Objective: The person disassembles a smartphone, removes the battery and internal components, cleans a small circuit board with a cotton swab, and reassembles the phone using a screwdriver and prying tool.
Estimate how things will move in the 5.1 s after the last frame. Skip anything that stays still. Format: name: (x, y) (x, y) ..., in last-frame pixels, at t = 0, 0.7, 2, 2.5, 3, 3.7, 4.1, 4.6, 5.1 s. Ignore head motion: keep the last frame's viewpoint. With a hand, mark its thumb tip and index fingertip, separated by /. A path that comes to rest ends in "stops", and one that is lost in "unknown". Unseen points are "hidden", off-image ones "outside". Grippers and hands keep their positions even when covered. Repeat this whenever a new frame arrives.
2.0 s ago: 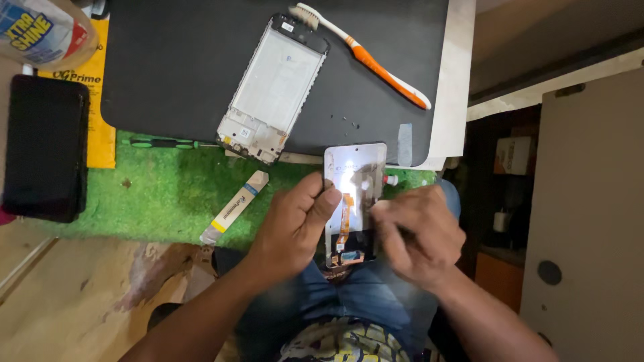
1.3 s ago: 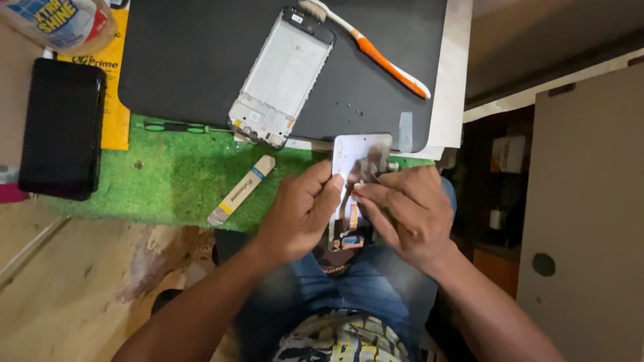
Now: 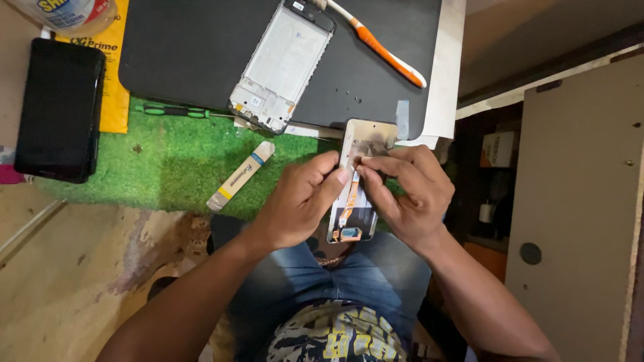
phone display panel with orange flex cable: (360, 181) (347, 175) (188, 58) stops
phone frame with silver plate: (282, 64) (282, 64) (289, 60) (331, 178) (328, 197) (324, 196) stops
metal prying blade with blue end: hidden (422, 148) (358, 164) (427, 143) (398, 177) (378, 176) stops
black plastic speaker module: (310, 13) (310, 13) (310, 13) (380, 174) (368, 204) stops
left hand: (347, 172)/(351, 173) (330, 183)/(339, 164) (304, 87)/(268, 28) (324, 215)/(329, 162) (337, 235)/(353, 179) (340, 236)/(367, 196) (342, 236)/(368, 194) (346, 236)/(367, 195) (347, 238)/(368, 197)
right hand: (363, 171)/(370, 158) (406, 170)/(409, 155) (371, 185)/(352, 166) (440, 156)/(440, 148) (397, 180)/(389, 170) (397, 182)/(380, 169) (395, 176)/(381, 166) (393, 195)/(377, 173) (395, 174)/(383, 172)

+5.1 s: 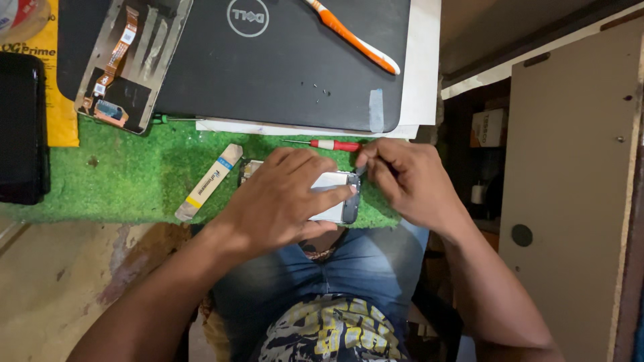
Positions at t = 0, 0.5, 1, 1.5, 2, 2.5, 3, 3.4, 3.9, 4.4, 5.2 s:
phone frame with silver plate: (302, 193) (303, 192) (301, 192) (301, 191) (299, 180) (296, 181) stops
metal prying blade with blue end: (361, 170) (360, 171) (365, 171) (366, 168) (376, 172) (408, 165) (407, 169) (406, 171) (391, 159) (393, 168) (398, 156)
black plastic speaker module: (351, 199) (351, 199) (351, 199) (351, 199) (351, 184) (382, 172) (350, 199) (347, 197) (345, 193) (341, 192) (321, 179)
left hand: (334, 234)/(352, 191) (332, 234)/(349, 177) (333, 233)/(347, 172) (333, 234)/(353, 172) (334, 214)/(352, 160) (340, 224)/(345, 158) (339, 197)/(353, 169) (332, 199)/(338, 172) (327, 198)/(331, 171) (329, 196)/(333, 176) (313, 181)/(321, 159)
right hand: (380, 164)/(367, 162) (380, 165)/(365, 163) (378, 164)/(362, 167) (379, 160)/(364, 163) (361, 182)/(362, 175) (393, 183)/(403, 172) (365, 210)/(366, 208) (399, 174)/(395, 164) (411, 166)/(415, 150) (396, 162)/(390, 156) (405, 160)/(410, 146)

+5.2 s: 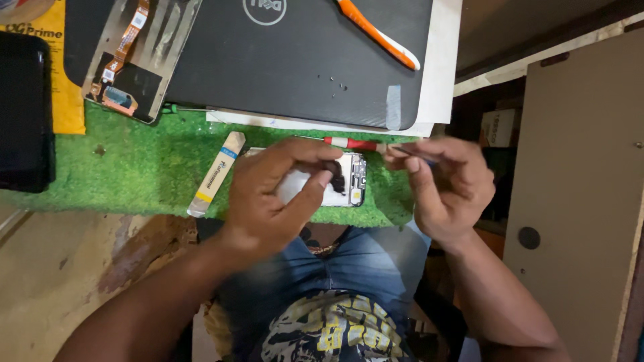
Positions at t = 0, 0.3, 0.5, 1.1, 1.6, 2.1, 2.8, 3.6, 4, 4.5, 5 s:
metal prying blade with blue end: (411, 154) (408, 149) (405, 150) (385, 141) (372, 100) stops
red and white screwdriver: (348, 144) (348, 144) (348, 144) (348, 144) (348, 144) (373, 158) (414, 148) (404, 148) (384, 161) (388, 156) (377, 162)
left hand: (323, 177)/(332, 155) (315, 184)/(334, 153) (316, 181)/(332, 155) (331, 195)/(332, 154) (333, 195)/(333, 153) (331, 196)/(337, 155) (343, 218)/(349, 167) stops
right hand: (417, 158)/(423, 144) (409, 152)/(407, 144) (398, 155)/(398, 150) (387, 148)/(396, 135) (384, 114)/(399, 96) (399, 177)/(410, 162) (426, 145)/(424, 116) (412, 144)/(414, 113) (370, 165)/(382, 144) (371, 162)/(383, 130) (361, 171)/(370, 139)

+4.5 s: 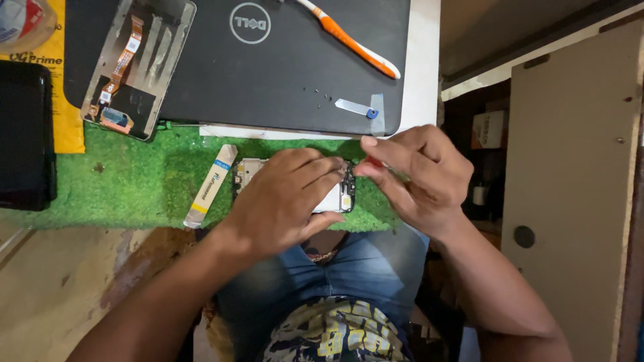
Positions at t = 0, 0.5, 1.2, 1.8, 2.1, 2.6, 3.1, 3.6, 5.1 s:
red and white screwdriver: (372, 161) (361, 167) (376, 156) (377, 158) (381, 151) (387, 145) (405, 138) (429, 132) (414, 142)
left hand: (338, 224)/(340, 175) (339, 224)/(341, 176) (341, 222)/(342, 172) (339, 224)/(340, 174) (344, 210)/(343, 168) (343, 175)/(342, 164) (349, 164)/(346, 164) (361, 164)/(349, 168) (308, 109)/(304, 94)
right hand: (361, 168)/(370, 136) (352, 177)/(358, 146) (380, 160)/(375, 132) (371, 169)/(379, 130) (390, 156)/(386, 126) (391, 142)/(393, 116) (411, 138)/(419, 110) (438, 129)/(452, 107) (419, 139)/(427, 111)

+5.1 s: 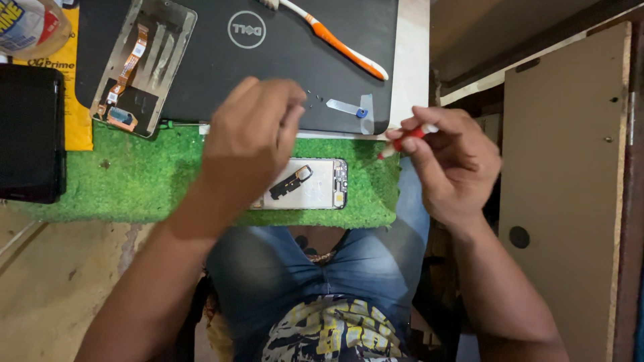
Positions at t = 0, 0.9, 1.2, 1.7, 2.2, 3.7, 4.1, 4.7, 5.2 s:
red and white screwdriver: (404, 142) (373, 191) (369, 196) (354, 201) (352, 200) (366, 199) (357, 208) (374, 195) (354, 219)
left hand: (302, 110)/(299, 96) (340, 217)/(340, 170) (341, 215)/(340, 168) (341, 213)/(341, 165) (339, 212)/(339, 167) (342, 214)/(338, 187) (337, 216)/(331, 179) (336, 217)/(333, 174) (342, 214)/(334, 173)
right hand: (411, 139)/(417, 111) (389, 214)/(366, 188) (383, 215)/(362, 193) (373, 243)/(356, 199) (365, 241)/(355, 199) (349, 197)/(355, 184) (340, 202)/(355, 191) (347, 189)/(362, 178) (350, 190)/(347, 174)

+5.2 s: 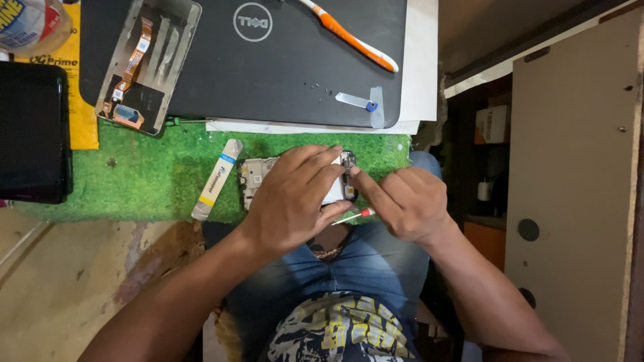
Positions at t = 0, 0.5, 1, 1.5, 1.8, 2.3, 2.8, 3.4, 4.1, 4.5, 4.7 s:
red and white screwdriver: (362, 214) (365, 194) (377, 160) (380, 158) (384, 155) (402, 151) (412, 182) (410, 191) (418, 199) stops
small circuit board: (349, 172) (350, 172) (351, 158) (353, 156) (357, 154) (374, 152) (371, 186) (365, 200) (362, 206) stops
left hand: (350, 210)/(341, 168) (351, 211)/(341, 161) (351, 210)/(340, 164) (352, 210)/(342, 154) (352, 211)/(343, 154) (351, 212)/(344, 156) (360, 212)/(354, 180) (356, 216)/(354, 187) (360, 220)/(354, 188) (358, 219)/(354, 192) (358, 219)/(353, 194)
right hand: (357, 185)/(354, 169) (362, 183)/(352, 169) (357, 161)/(358, 147) (361, 162)/(357, 149) (363, 159)/(361, 150) (378, 154)/(377, 149) (378, 192)/(382, 180) (379, 212)/(382, 192) (381, 213)/(384, 199) stops

